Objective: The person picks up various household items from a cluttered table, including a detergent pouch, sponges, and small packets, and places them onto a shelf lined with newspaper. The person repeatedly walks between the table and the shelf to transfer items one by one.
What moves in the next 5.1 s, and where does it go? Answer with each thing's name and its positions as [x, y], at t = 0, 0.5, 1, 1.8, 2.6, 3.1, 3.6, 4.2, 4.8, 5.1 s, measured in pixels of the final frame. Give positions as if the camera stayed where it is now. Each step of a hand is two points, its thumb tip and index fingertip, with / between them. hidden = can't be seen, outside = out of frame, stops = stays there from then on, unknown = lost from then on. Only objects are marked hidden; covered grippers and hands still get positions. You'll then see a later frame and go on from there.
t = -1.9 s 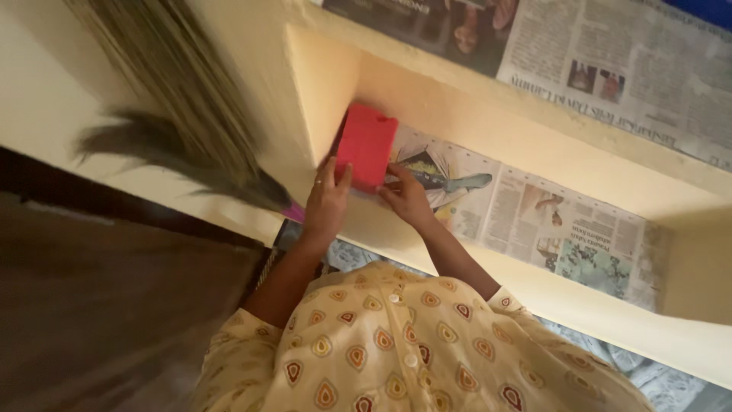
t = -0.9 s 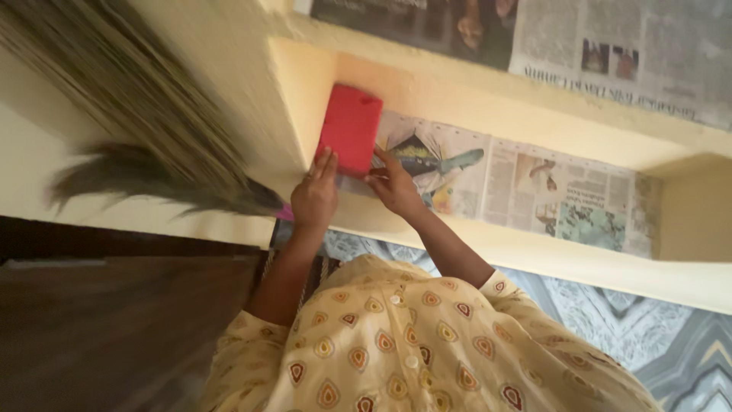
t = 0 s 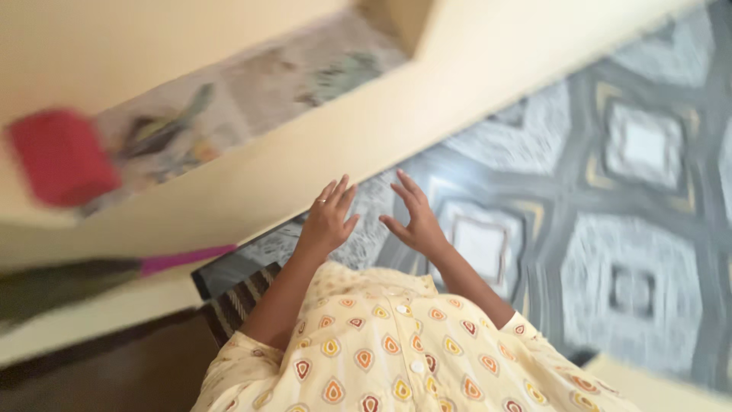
left hand: [358, 217]/[354, 185] [541, 221]/[564, 194] outside outside outside outside outside outside outside outside
right hand: [382, 220]/[391, 186] [572, 223]/[593, 209] outside outside outside outside outside outside outside outside

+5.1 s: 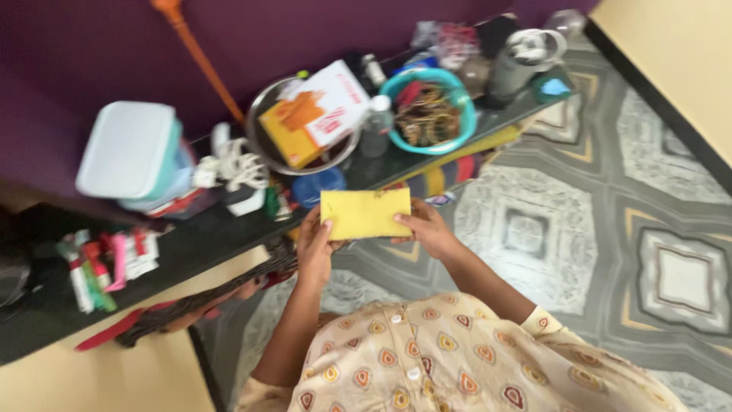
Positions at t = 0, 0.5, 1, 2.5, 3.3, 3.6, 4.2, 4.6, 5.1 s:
yellow rectangular sponge: [365, 214] [540, 209] [649, 165] outside outside outside outside outside outside
left hand: [328, 222]/[324, 206] [500, 207]/[493, 191] [608, 158]/[601, 145] outside outside outside outside outside outside
right hand: [399, 218]/[395, 201] [576, 221]/[563, 208] [682, 182]/[668, 174] outside outside outside outside outside outside

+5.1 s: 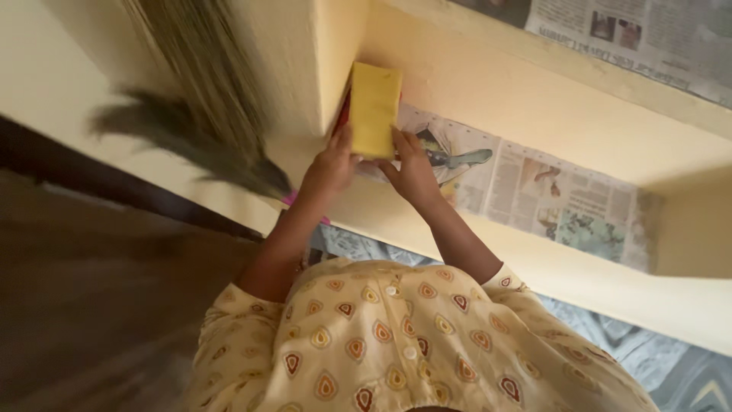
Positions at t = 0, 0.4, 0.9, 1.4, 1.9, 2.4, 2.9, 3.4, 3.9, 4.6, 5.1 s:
left hand: [360, 157]/[348, 125] [344, 151]/[348, 124] [345, 152]/[349, 126] [347, 154]/[348, 119] [382, 203]/[392, 169] [488, 285]/[516, 260] [577, 400]/[623, 388] outside outside outside outside
right hand: [378, 162]/[393, 125] [368, 152]/[385, 125] [364, 150]/[382, 127] [367, 153]/[391, 125] [380, 208]/[417, 189] [500, 291]/[530, 282] outside outside outside outside outside

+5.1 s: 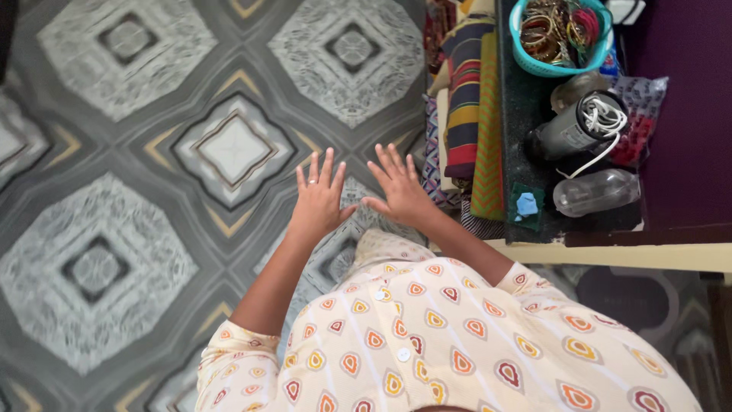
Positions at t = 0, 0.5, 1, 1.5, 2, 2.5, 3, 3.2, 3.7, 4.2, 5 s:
left hand: [355, 209]/[342, 164] [364, 63]/[359, 15] outside outside outside outside outside outside outside outside outside
right hand: [365, 202]/[372, 164] [375, 45]/[393, 7] outside outside outside outside outside outside outside outside outside

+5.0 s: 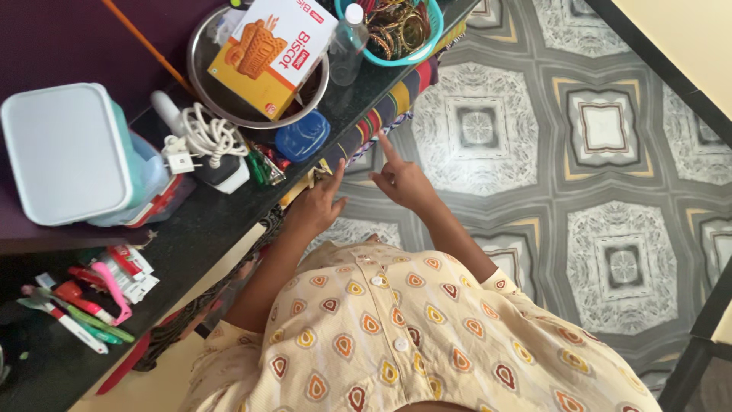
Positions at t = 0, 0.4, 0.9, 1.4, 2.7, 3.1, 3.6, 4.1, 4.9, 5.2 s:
left hand: [346, 202]/[340, 159] [350, 192]/[339, 149] [292, 205]/[261, 170] [285, 209]/[258, 174] [436, 37]/outside [435, 0]/outside outside outside outside outside
right hand: [372, 178]/[384, 132] [385, 155]/[398, 109] [312, 196]/[296, 149] [304, 195]/[289, 149] [436, 24]/outside outside outside outside outside outside

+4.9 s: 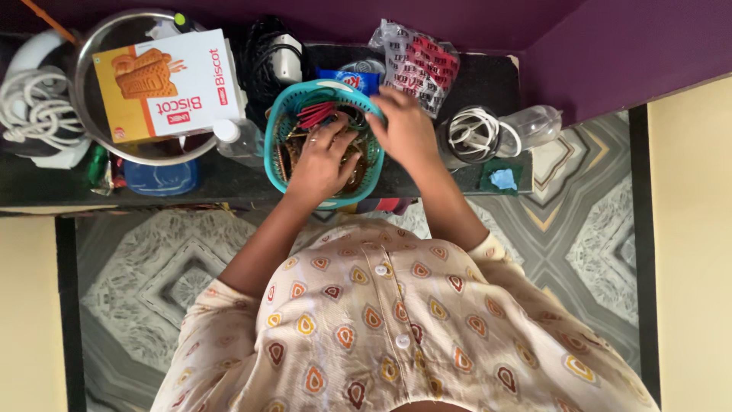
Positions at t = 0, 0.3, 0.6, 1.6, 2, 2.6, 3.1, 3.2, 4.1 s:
grey oval scrub brush: [361, 68] [353, 69] [355, 72] [352, 41] [351, 52] [396, 105] [470, 174] [494, 185] [669, 203]
left hand: [357, 157]/[353, 132] [351, 140]/[347, 109] [356, 133]/[346, 101] [358, 80]/[331, 54] [356, 82]/[351, 64] [389, 138]/[390, 114] [441, 207]/[460, 167] [468, 218]/[484, 182] [638, 216]/[637, 194]
right hand: [369, 117]/[374, 98] [356, 68]/[362, 54] [369, 71]/[370, 68] [377, 56]/[387, 45] [383, 89]/[383, 83] [400, 155]/[406, 137] [450, 216]/[464, 202] [475, 226]/[488, 214] [647, 231]/[651, 225]

